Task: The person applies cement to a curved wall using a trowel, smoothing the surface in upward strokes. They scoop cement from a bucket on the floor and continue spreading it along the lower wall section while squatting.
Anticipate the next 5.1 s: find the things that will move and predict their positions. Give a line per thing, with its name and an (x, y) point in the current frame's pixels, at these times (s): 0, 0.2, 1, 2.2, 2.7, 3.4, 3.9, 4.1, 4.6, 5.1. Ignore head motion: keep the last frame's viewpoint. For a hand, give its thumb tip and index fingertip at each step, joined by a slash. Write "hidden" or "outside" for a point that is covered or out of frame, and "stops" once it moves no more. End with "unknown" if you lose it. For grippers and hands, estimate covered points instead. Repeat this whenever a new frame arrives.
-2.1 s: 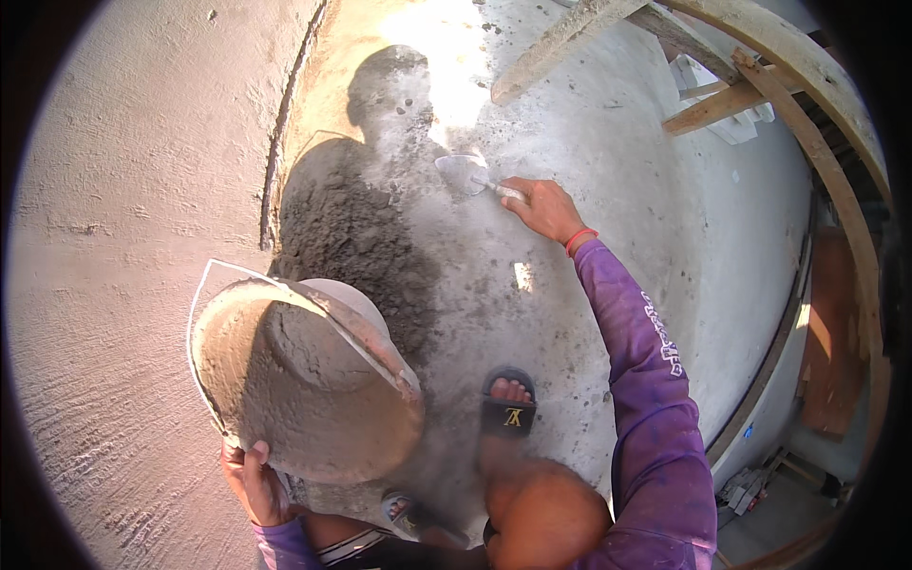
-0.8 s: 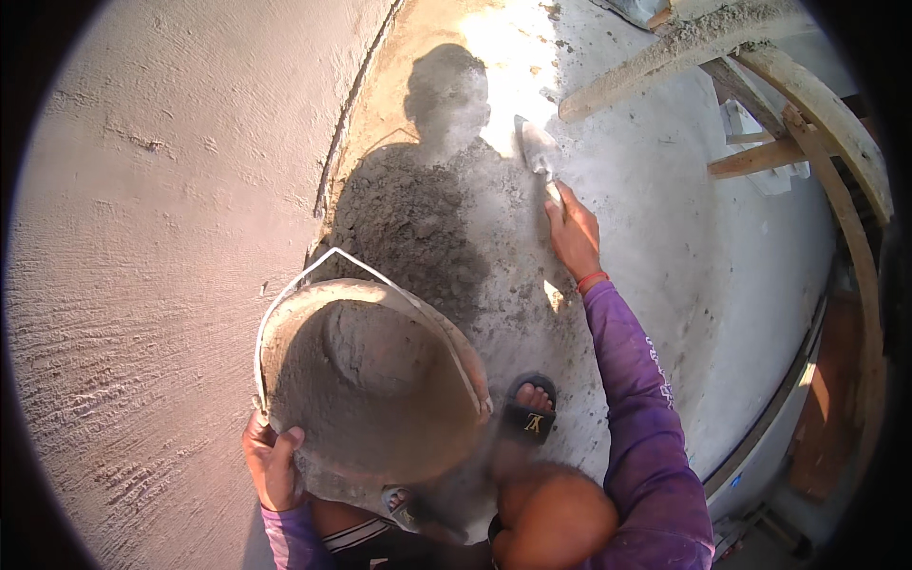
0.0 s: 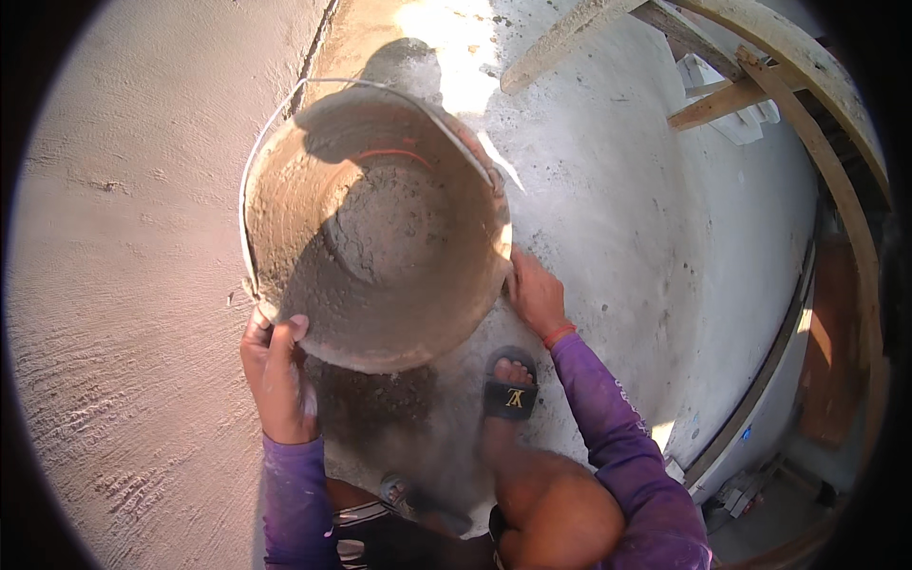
cement-stained bucket with wire handle: (376, 228) (490, 148) (528, 222) (506, 182) (532, 185) stops
pointed metal trowel: (510, 271) (531, 264) (400, 299) (637, 267) (415, 297) (558, 237) (424, 331) (368, 328) (559, 248) (476, 283)
left hand: (298, 318)/(293, 299) (433, 202)/(428, 201) (525, 259)/(506, 278) (462, 227)/(454, 242) (529, 397)/(525, 377) (448, 439)/(433, 429) (449, 473)/(453, 470) (447, 472)/(451, 467) (448, 456)/(445, 453) (450, 464)/(453, 462)
right hand: (510, 273)/(512, 247) (528, 277)/(537, 256) (414, 325)/(409, 306) (605, 317)/(616, 300) (428, 318)/(428, 308) (559, 271)/(574, 237) (437, 359)/(439, 342) (384, 352)/(384, 339) (555, 291)/(570, 258) (479, 323)/(484, 307)

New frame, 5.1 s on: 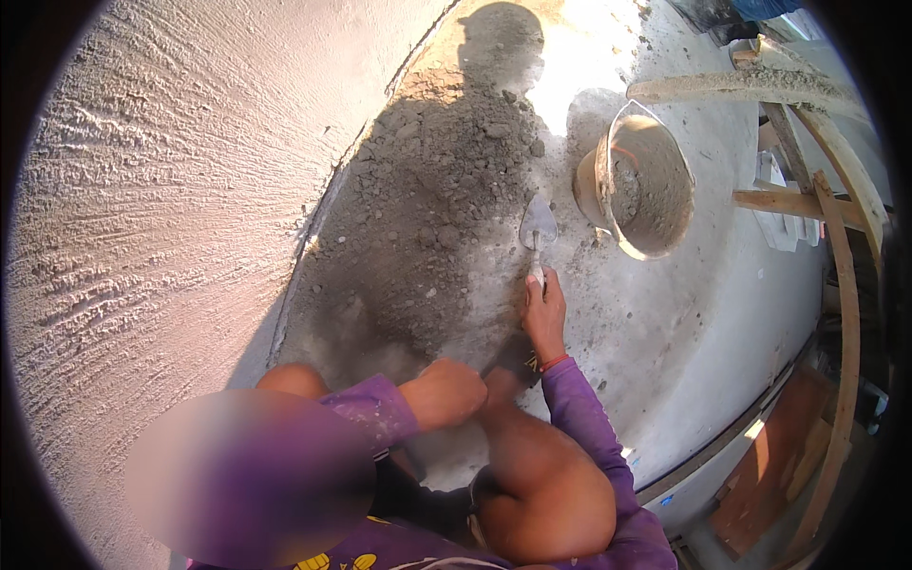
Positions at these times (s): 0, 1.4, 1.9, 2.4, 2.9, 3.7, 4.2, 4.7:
pointed metal trowel: (537, 242) (474, 240) (519, 225) (654, 249) (488, 158) (649, 243) (454, 191) (646, 230)
left hand: (455, 405)/(457, 403) (448, 404)/(451, 400) (445, 390)/(443, 387) (448, 404)/(446, 399) (448, 395)/(448, 394) stops
right hand: (527, 279)/(532, 267) (474, 275)/(481, 260) (525, 270)/(524, 251) (625, 281)/(649, 263) (487, 175)/(488, 167) (622, 274)/(646, 254) (450, 210)/(450, 219) (621, 264)/(637, 253)

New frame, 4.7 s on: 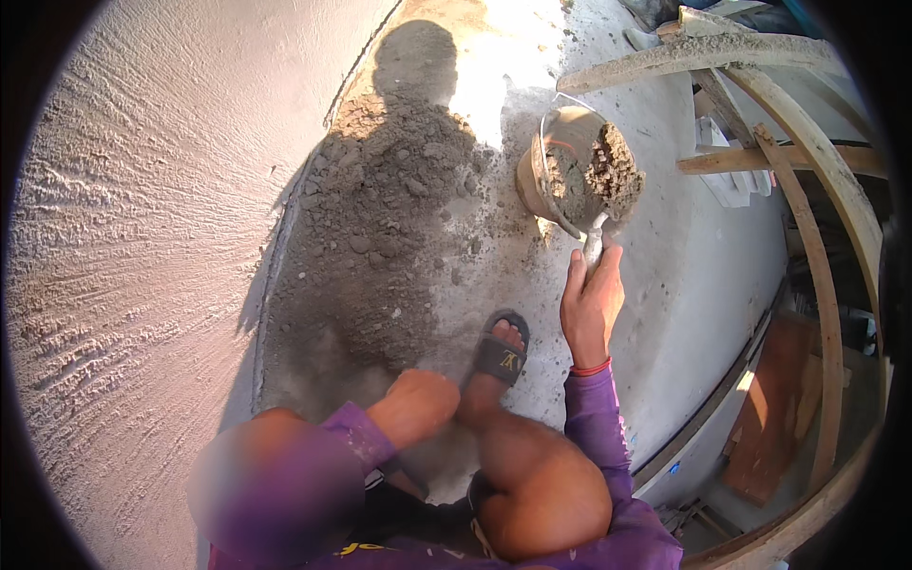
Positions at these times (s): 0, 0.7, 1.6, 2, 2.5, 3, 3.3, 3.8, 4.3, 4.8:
cement-stained bucket with wire handle: (574, 174) (574, 174) (574, 174) (576, 189) (523, 293) stops
pointed metal trowel: (600, 218) (436, 263) (622, 208) (617, 256) (483, 371) (385, 287) (525, 318) (429, 372) (464, 296) (447, 354)
left hand: (436, 409)/(435, 405) (556, 371)/(548, 360) (592, 379)/(605, 362) (593, 385)/(601, 366) (585, 388)/(588, 375) (551, 402)/(552, 392) (566, 407)/(571, 397) (566, 428)/(573, 416) (566, 430)/(578, 417) (570, 437)/(576, 426)
right hand: (580, 254)/(594, 241) (435, 293)/(440, 293) (597, 232)/(617, 236) (593, 243)/(595, 245) (443, 405)/(455, 394) (379, 316)/(380, 312) (510, 354)/(520, 346) (418, 385)/(419, 383) (446, 352)/(449, 333) (442, 394)/(453, 383)

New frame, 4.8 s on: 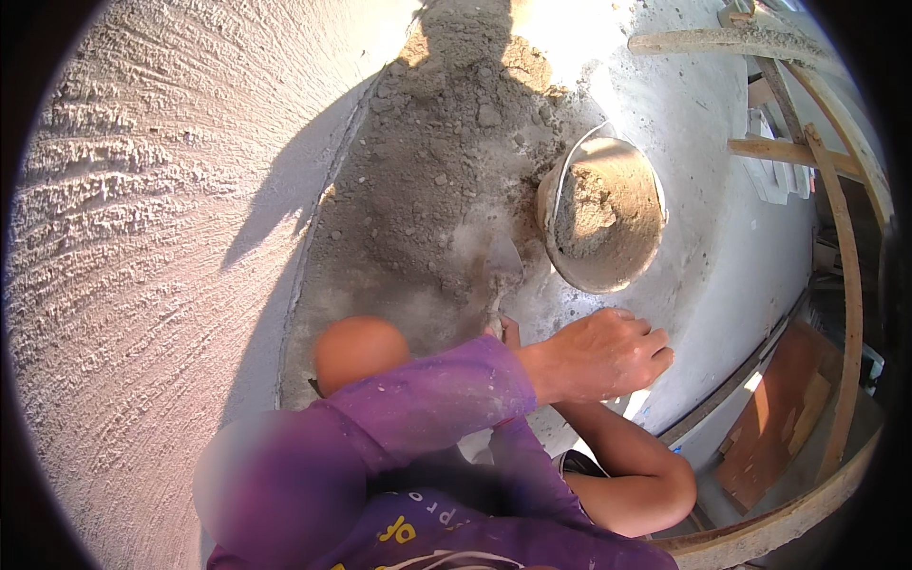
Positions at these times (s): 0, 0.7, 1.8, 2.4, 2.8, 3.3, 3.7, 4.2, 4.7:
pointed metal trowel: (500, 282) (558, 196) (535, 249) (478, 234) (436, 177) (643, 262) (413, 230) (532, 221) (493, 306)
left hand: (636, 368)/(645, 357) (632, 352)/(632, 346) (624, 362)/(629, 355) (630, 363)/(630, 356) (627, 356)/(628, 346) (635, 366)/(635, 354) (634, 360)/(634, 352) (633, 367)/(634, 359) (632, 378)/(631, 373)
right hand: (491, 323)/(502, 314) (540, 243)/(537, 230) (502, 284)/(508, 272) (454, 261)/(461, 259) (435, 209)/(431, 206) (579, 295)/(608, 287) (407, 254)/(414, 247) (511, 267)/(523, 250) (478, 341)/(492, 329)

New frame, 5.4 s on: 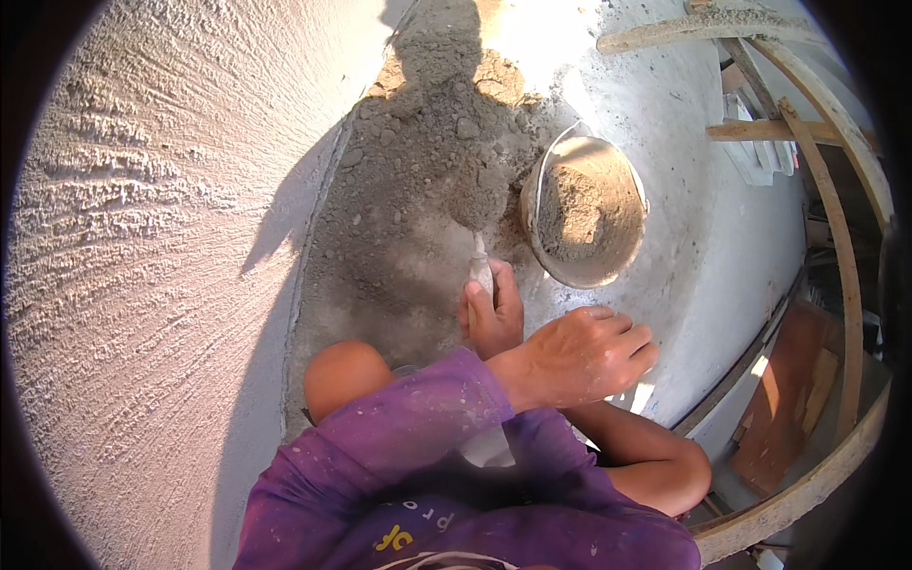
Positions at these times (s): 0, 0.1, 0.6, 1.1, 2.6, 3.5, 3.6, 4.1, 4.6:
pointed metal trowel: (479, 235) (545, 251) (458, 317) (373, 243) (406, 169) (455, 240) (434, 231) (427, 206) (625, 266)
left hand: (627, 364)/(628, 356) (627, 362)/(627, 355) (629, 361)/(627, 356) (620, 348)/(617, 344) (632, 342)/(632, 333) (637, 356)/(636, 345) (633, 354)/(634, 342) (630, 350)/(630, 339) (635, 360)/(639, 345)
right hand: (472, 280)/(477, 266) (528, 286)/(544, 268) (449, 347)/(457, 335) (372, 273)/(370, 267) (401, 182)/(398, 185) (449, 274)/(456, 267) (414, 253)/(415, 258) (420, 240)/(417, 238) (597, 296)/(617, 291)

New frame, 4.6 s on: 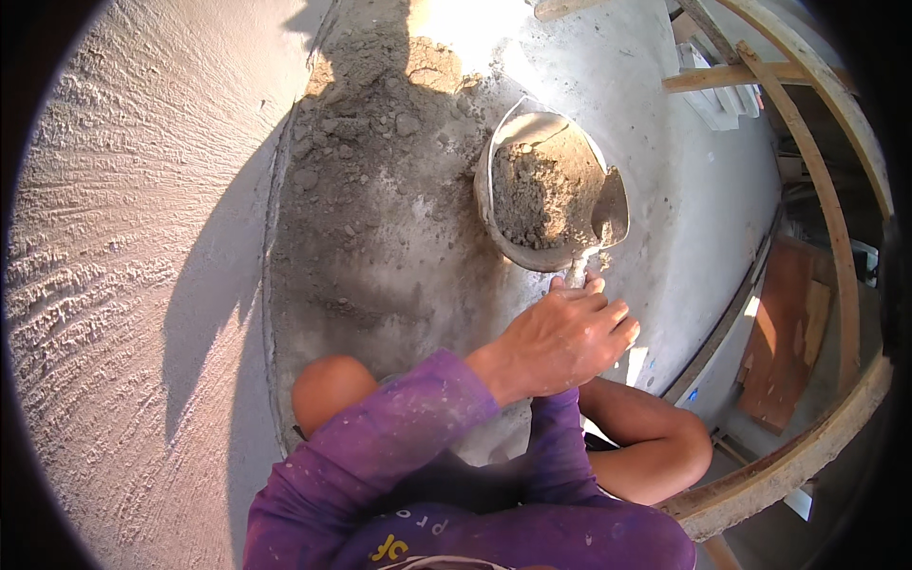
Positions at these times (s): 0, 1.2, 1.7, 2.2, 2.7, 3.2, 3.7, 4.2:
pointed metal trowel: (596, 242) (503, 212) (414, 227) (338, 186) (591, 195) (314, 194) (538, 214) (328, 271)
left hand: (617, 344)/(619, 328) (628, 354)/(626, 346) (668, 413)/(662, 402) (700, 467)/(706, 442) (709, 451)/(716, 430) (684, 441)/(676, 438) (713, 435)/(699, 445) (685, 439)/(674, 439)
right hand: (571, 279)/(591, 270) (475, 272)/(478, 259) (394, 250)/(397, 254) (344, 206)/(341, 209) (546, 237)/(562, 218) (307, 208)/(305, 217) (523, 253)/(534, 230) (330, 292)/(328, 299)

